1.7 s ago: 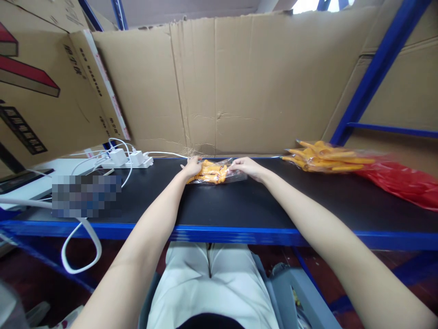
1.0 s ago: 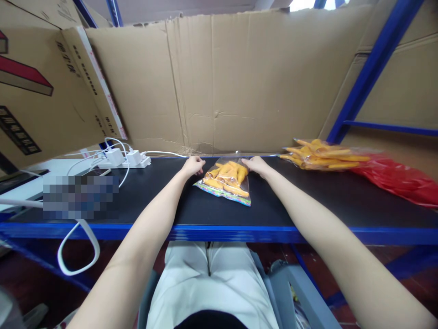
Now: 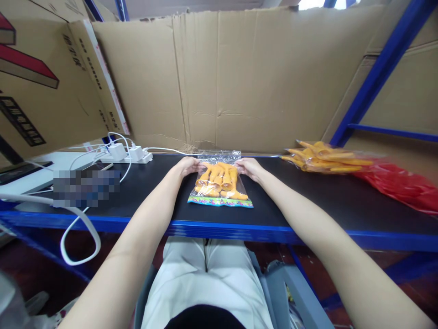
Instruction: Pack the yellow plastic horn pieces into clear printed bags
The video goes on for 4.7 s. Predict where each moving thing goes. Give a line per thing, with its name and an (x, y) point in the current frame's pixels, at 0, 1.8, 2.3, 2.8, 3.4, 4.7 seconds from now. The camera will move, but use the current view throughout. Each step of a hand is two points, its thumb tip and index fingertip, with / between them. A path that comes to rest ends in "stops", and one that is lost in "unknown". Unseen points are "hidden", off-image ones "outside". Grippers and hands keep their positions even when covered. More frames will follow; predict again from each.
clear bag with colorful printed strip: (220, 179) hidden hidden (326, 142) stops
bunch of yellow plastic horn pieces: (219, 181) hidden hidden (323, 141) stops
left hand: (201, 163)/(202, 162) (199, 158)/(204, 155) (201, 162)/(204, 158) (194, 161)/(190, 152) (133, 150)/(110, 147) (196, 170)/(192, 165)

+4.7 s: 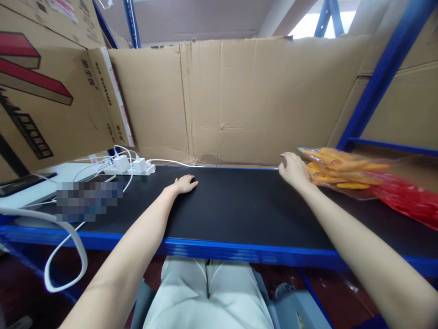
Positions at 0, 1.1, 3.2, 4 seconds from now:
clear bag with colorful printed strip: (339, 161) hidden (233, 179) (232, 174)
bunch of yellow plastic horn pieces: (339, 161) hidden (232, 179) (232, 175)
left hand: (198, 182)/(195, 177) (199, 182)/(195, 177) (211, 186)/(222, 175) (217, 180)/(222, 177)

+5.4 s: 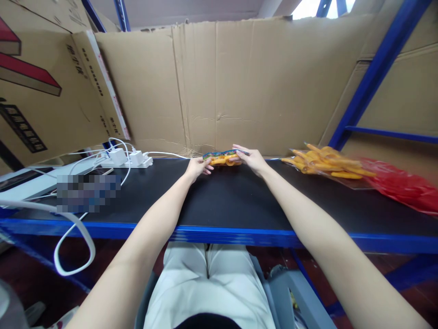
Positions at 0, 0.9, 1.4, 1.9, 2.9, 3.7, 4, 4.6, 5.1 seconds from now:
left hand: (212, 159)/(212, 162) (209, 157)/(210, 157) (214, 163)/(213, 163) (213, 160)/(213, 164) (214, 161)/(214, 163) (210, 150)/(211, 150) (213, 158)/(211, 155) (208, 155)/(212, 156) (215, 160)/(216, 157)

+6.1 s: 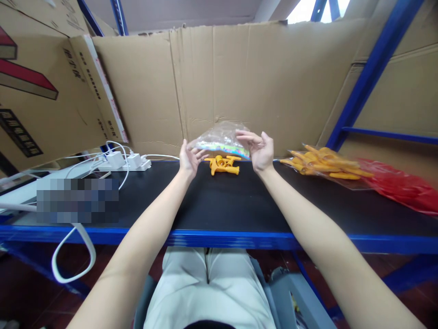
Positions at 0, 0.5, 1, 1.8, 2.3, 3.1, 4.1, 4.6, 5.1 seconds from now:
clear bag with colorful printed strip: (221, 140) (222, 153) (213, 158) (221, 156) (219, 159) (223, 160) (210, 168) (212, 167) (242, 145)
left hand: (192, 137)/(198, 137) (204, 156)/(204, 155) (192, 152)/(193, 155) (204, 157)/(201, 167) (198, 155)/(199, 165) (200, 156)/(199, 165) (193, 161)/(193, 165) (192, 160)/(191, 159) (230, 182)/(237, 159)
right hand: (255, 129)/(236, 137) (244, 140)/(239, 153) (235, 148)/(233, 157) (235, 153)/(236, 159) (236, 159)/(234, 160) (243, 154)/(244, 160) (226, 165)/(229, 169) (228, 163)/(231, 168) (258, 143)/(256, 144)

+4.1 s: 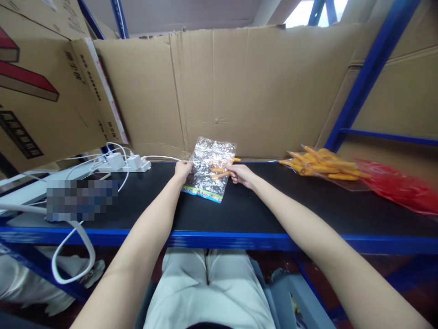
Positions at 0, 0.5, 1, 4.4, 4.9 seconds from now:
clear bag with colorful printed strip: (210, 169) (211, 168) (241, 146) (163, 167) (160, 168)
clear bag with colorful printed strip: (322, 159) (322, 159) (322, 159) (333, 140) (276, 118)
bunch of yellow plastic horn pieces: (320, 159) (320, 159) (320, 159) (328, 140) (276, 118)
left hand: (193, 163)/(193, 166) (191, 162)/(191, 160) (229, 183)/(236, 161) (179, 172)/(177, 168) (190, 161)/(188, 151)
right hand: (225, 166)/(228, 171) (227, 164)/(230, 169) (257, 145)/(255, 145) (335, 141)/(341, 140) (288, 123)/(291, 119)

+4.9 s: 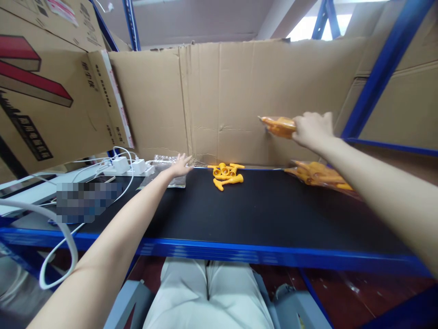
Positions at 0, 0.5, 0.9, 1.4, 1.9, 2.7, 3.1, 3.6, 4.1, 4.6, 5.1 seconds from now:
clear bag with colorful printed strip: (282, 127) (219, 155) (225, 171) (218, 167) (223, 163) (227, 157) (229, 150) (228, 139) (225, 148) (217, 160) (221, 166)
bunch of yellow plastic horn pieces: (281, 126) (220, 155) (228, 172) (221, 169) (224, 166) (227, 163) (227, 163) (231, 171) stops
left hand: (193, 167)/(192, 157) (214, 155)/(205, 143) (218, 175)/(218, 163) (205, 168)/(207, 167) (213, 160)/(206, 164) (214, 160)/(216, 160) (214, 155)/(215, 150) (196, 142)/(210, 148) (205, 145)/(209, 143) (198, 151)/(202, 152) (200, 151)/(204, 159)
right hand: (294, 132)/(297, 127) (239, 157)/(231, 146) (233, 173)/(229, 165) (229, 172)/(228, 157) (238, 159)/(235, 158) (249, 153)/(246, 150) (251, 141)/(247, 143) (254, 138)/(240, 142) (257, 136)/(241, 152) (237, 151)/(237, 167) (239, 153)/(239, 160)

